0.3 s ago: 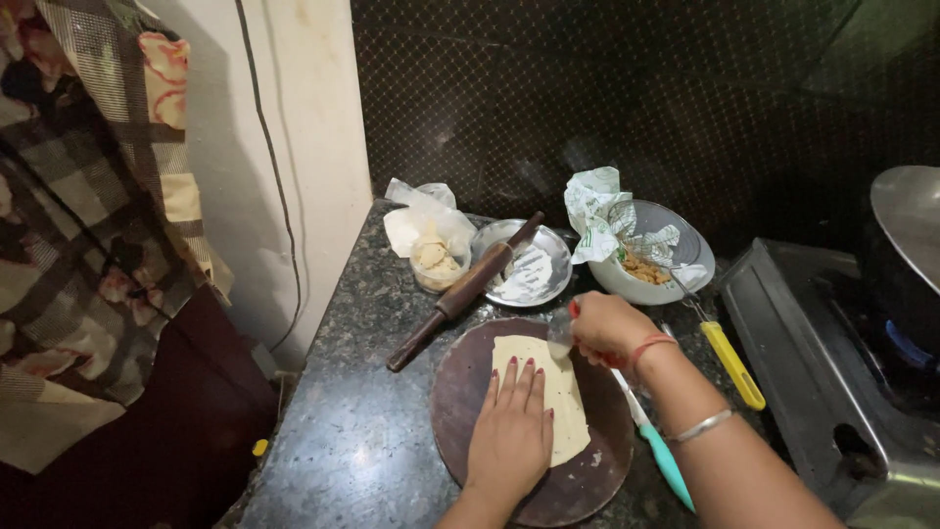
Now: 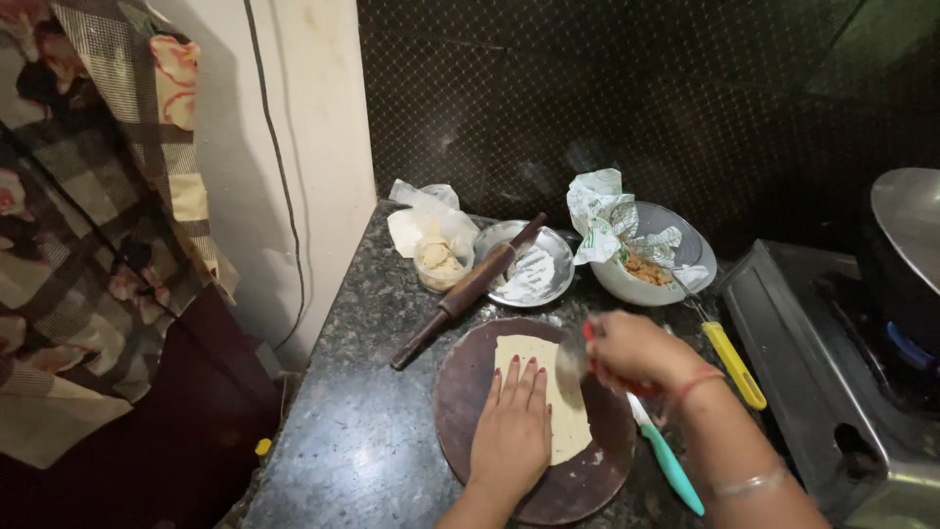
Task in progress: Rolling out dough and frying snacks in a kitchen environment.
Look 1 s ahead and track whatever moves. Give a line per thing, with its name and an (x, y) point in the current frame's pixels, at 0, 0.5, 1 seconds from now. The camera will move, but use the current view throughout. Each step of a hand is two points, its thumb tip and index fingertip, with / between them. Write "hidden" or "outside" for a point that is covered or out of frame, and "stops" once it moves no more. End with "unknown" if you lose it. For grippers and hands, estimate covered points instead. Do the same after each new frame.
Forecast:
red-handled pizza cutter: (577, 353) (586, 440) (574, 400)
right hand: (593, 350)/(595, 361) (603, 434)/(606, 445) (596, 393)/(599, 409)

